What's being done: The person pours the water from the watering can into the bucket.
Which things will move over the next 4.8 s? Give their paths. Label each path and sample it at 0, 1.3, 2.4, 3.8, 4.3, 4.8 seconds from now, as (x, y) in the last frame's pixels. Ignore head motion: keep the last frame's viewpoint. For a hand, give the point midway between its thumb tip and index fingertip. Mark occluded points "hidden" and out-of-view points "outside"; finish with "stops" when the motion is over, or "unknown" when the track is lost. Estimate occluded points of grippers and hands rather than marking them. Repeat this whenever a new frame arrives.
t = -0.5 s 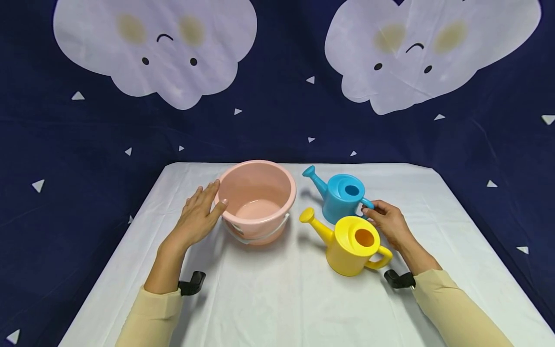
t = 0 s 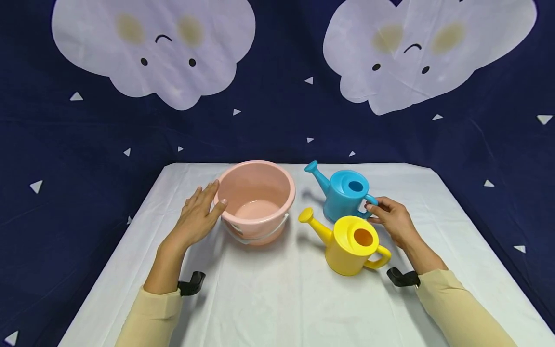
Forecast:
blue watering can: (345, 196) (351, 188) (348, 181) (340, 173) (337, 171) (336, 169)
right hand: (369, 204) (378, 194) (378, 182) (372, 167) (367, 162) (366, 157)

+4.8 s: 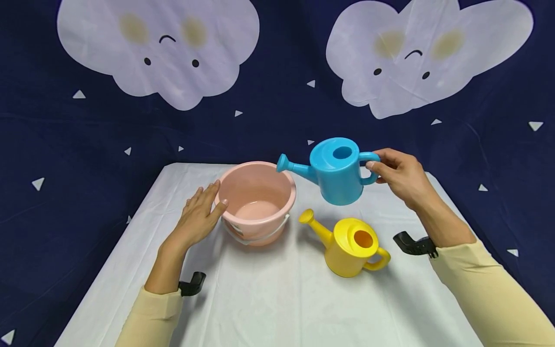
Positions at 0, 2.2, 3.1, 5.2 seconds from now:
blue watering can: (337, 172) (334, 162) (332, 160) (332, 157)
right hand: (367, 160) (362, 141) (356, 135) (349, 129)

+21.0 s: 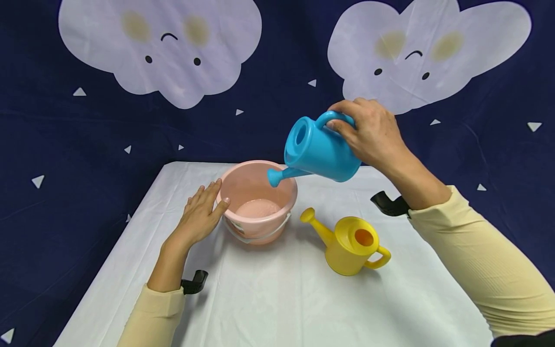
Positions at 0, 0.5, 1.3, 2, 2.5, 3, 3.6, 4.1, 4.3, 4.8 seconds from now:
blue watering can: (323, 150) (320, 150) (314, 152) (312, 150) (310, 150) (308, 150) (304, 149) (300, 147) (298, 146) (293, 147)
right hand: (331, 117) (325, 117) (317, 119) (311, 118) (306, 118) (302, 119) (296, 117) (290, 115) (286, 114) (276, 114)

